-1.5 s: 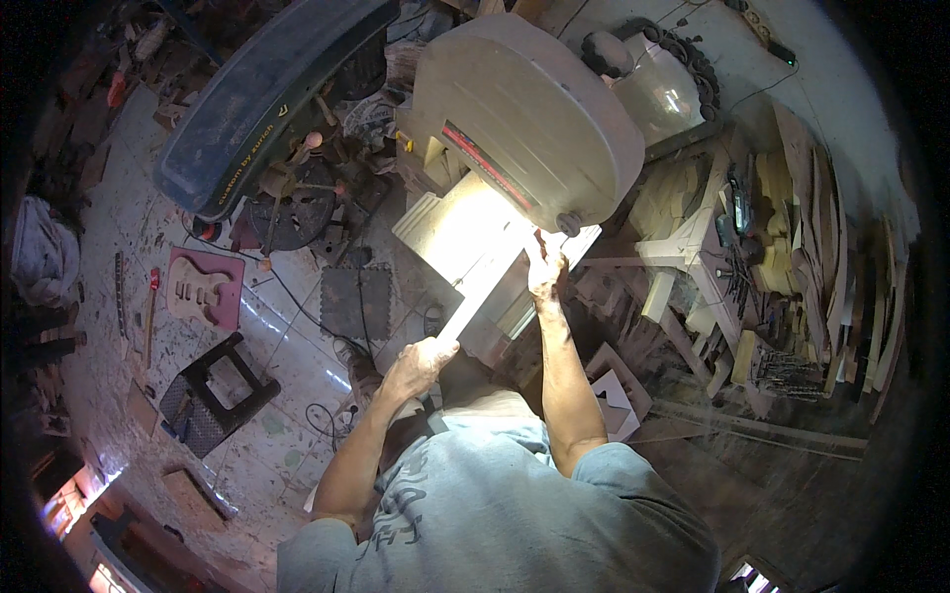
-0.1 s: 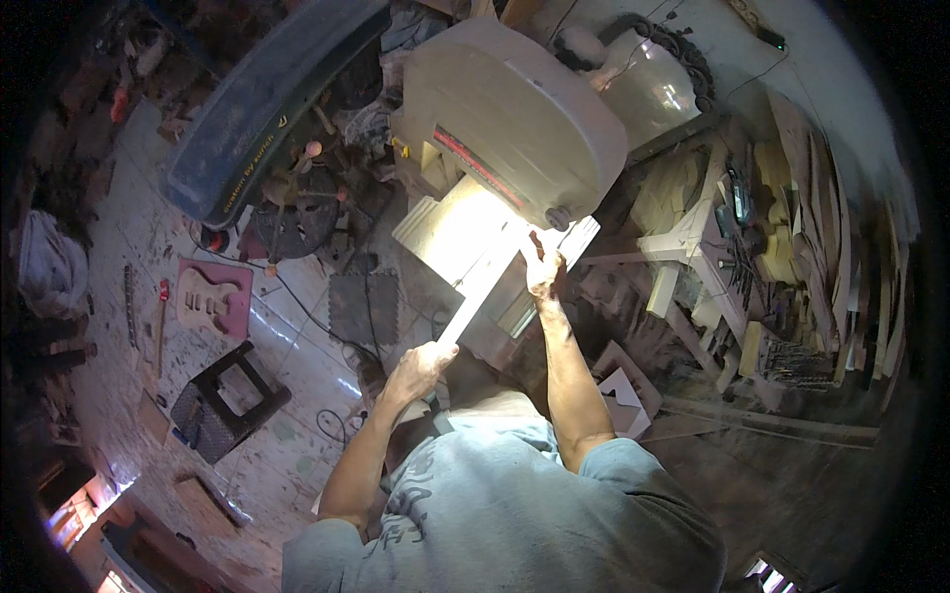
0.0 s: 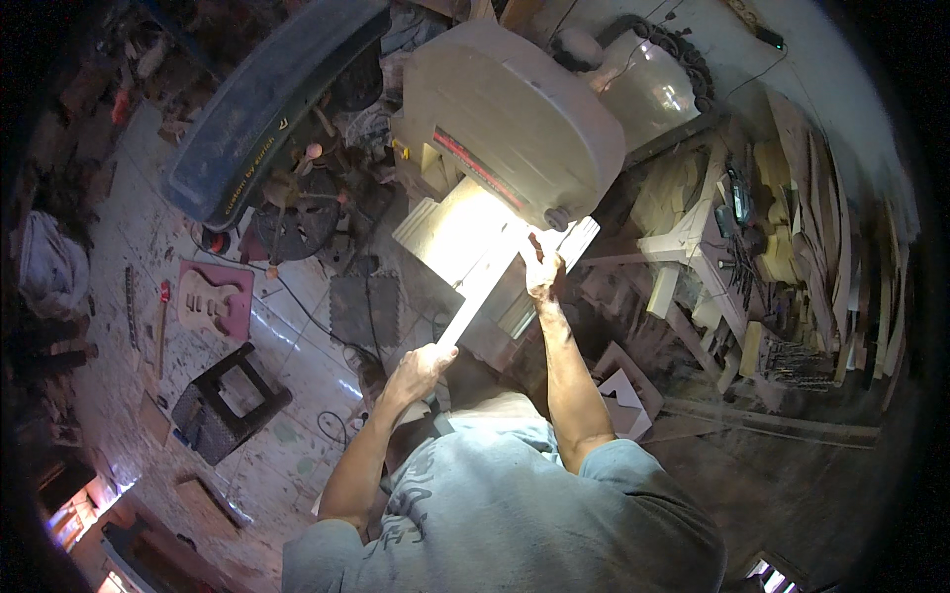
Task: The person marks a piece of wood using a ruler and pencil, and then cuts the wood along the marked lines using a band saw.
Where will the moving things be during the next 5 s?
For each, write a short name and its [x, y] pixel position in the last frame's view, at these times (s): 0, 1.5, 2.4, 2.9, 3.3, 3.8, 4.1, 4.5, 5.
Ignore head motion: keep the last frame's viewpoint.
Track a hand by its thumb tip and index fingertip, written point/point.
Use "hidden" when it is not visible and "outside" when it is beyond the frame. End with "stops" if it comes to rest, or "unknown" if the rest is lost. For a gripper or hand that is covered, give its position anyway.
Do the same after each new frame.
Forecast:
long pale wooden guitar neck blank: [475, 299] [446, 350] [471, 303] [472, 300] [472, 299] [473, 289] stops
left hand: [452, 352]/[443, 356] [412, 401]/[399, 368] [451, 363]/[446, 350] [452, 365]/[447, 347] [453, 362]/[446, 350] [451, 355]/[445, 339] [453, 352]/[450, 336] [450, 339]/[445, 348] [450, 336]/[444, 347]
right hand: [522, 245]/[533, 236] [510, 312]/[509, 293] [518, 248]/[525, 241] [518, 246]/[526, 238] [518, 244]/[526, 237] [522, 240]/[529, 231] stops

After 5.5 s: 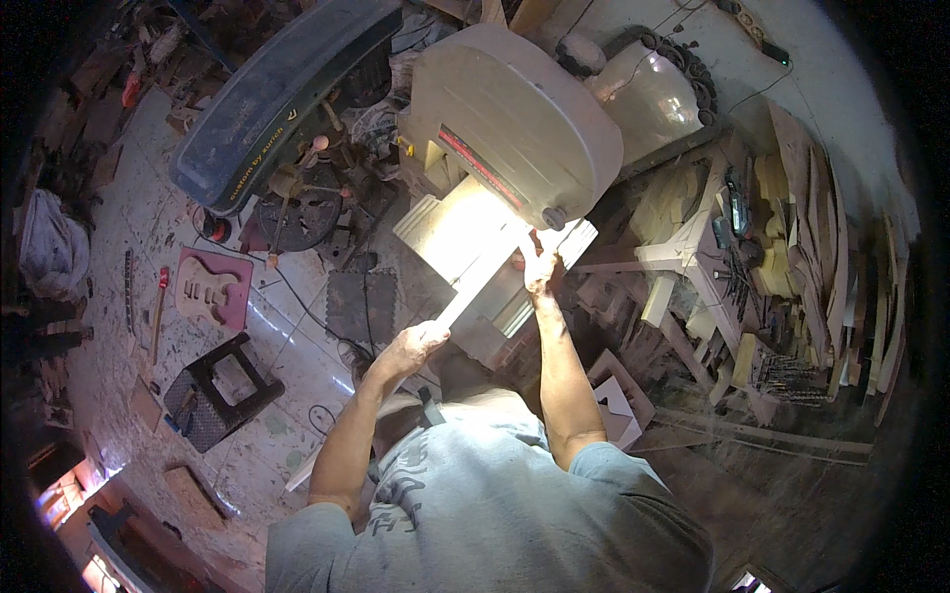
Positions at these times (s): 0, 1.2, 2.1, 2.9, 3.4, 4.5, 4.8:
left hand: [448, 333]/[442, 342] [453, 338]/[453, 332] [458, 338]/[456, 334] [459, 338]/[456, 334] [458, 337]/[458, 334] stops
right hand: [522, 240]/[534, 233] [531, 237]/[536, 233] [535, 235]/[537, 233] [534, 238]/[541, 227] [533, 238]/[541, 228] [540, 242]/[544, 227] [549, 243]/[545, 226]

